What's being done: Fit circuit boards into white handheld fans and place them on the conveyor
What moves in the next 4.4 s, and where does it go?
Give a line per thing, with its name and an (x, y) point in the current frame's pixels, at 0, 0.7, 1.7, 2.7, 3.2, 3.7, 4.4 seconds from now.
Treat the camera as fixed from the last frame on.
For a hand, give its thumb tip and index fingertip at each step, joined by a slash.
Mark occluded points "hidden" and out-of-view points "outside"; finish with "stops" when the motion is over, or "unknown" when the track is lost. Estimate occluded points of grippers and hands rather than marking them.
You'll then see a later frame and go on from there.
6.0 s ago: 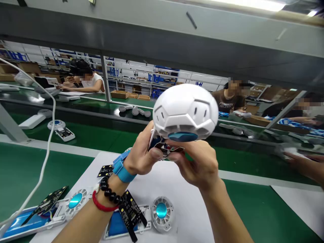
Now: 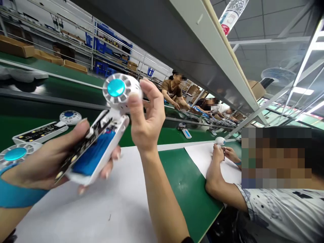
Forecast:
white handheld fan with circuit board: (101, 132) (99, 108) (107, 111) (107, 104) (120, 111) (103, 126) (80, 127)
left hand: (87, 122)/(117, 143) (67, 95)/(111, 117) (29, 129)/(102, 108) (76, 111)/(99, 103) (117, 137)/(113, 130) (103, 121)/(105, 121) (80, 120)/(75, 117)
right hand: (131, 93)/(136, 86) (107, 110)/(108, 111) (70, 149)/(46, 127) (85, 115)/(90, 115) (110, 106)/(112, 110) (104, 114)/(97, 119) (74, 139)/(79, 132)

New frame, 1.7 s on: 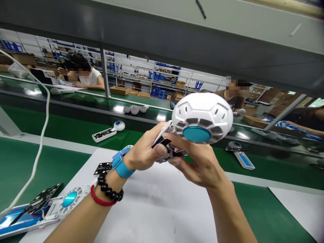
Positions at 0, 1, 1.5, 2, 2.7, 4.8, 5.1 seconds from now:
white handheld fan with circuit board: (188, 132) (184, 126) (186, 129) (171, 140) (154, 138) hidden (136, 131)
white handheld fan with circuit board: hidden hidden (162, 133) (162, 133) (162, 133) (159, 111) (172, 121)
left hand: (165, 143)/(181, 128) (171, 131)/(176, 124) (186, 152)/(179, 144) (177, 137)/(171, 135) (157, 133)/(152, 131) unknown
right hand: (169, 156)/(160, 140) (174, 134)/(174, 133) (182, 125)/(179, 127) (174, 131)/(165, 134) (154, 147)/(152, 141) (174, 127)/(173, 127) (194, 124)/(185, 128)

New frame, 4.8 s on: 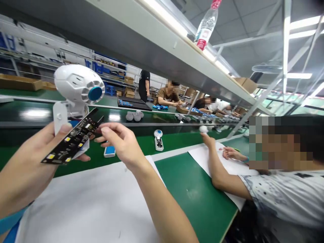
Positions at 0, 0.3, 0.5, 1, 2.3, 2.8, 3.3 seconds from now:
white handheld fan with circuit board: (75, 115) (97, 124) (103, 129) (102, 128) hidden hidden (110, 130)
right hand: (94, 132)/(96, 131) (108, 126)/(111, 130) (100, 129)/(108, 135) (95, 138)/(99, 141) unknown

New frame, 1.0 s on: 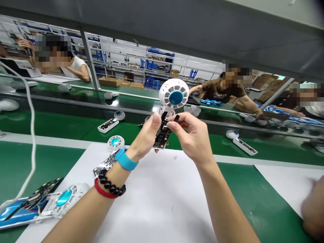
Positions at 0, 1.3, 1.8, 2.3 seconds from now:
white handheld fan with circuit board: (168, 113) hidden hidden (178, 115)

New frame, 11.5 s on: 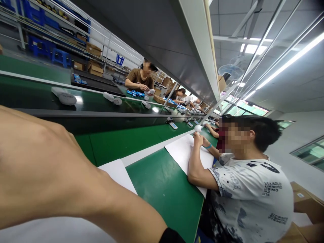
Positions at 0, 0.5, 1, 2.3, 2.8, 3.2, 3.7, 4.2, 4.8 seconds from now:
white handheld fan with circuit board: hidden hidden hidden hidden outside outside hidden outside (18, 126)

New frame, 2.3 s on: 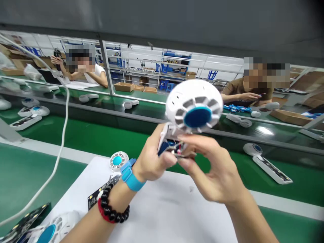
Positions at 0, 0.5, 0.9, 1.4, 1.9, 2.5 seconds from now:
white handheld fan with circuit board: (183, 125) (206, 136) (192, 128) (181, 121) (192, 121) (192, 132)
left hand: (174, 152)/(180, 129) (192, 183)/(185, 135) (186, 167)/(177, 130) (176, 154)/(178, 125) (197, 153)/(188, 137) (196, 161)/(188, 153)
right hand: (181, 157)/(175, 145) (183, 174)/(174, 160) unknown

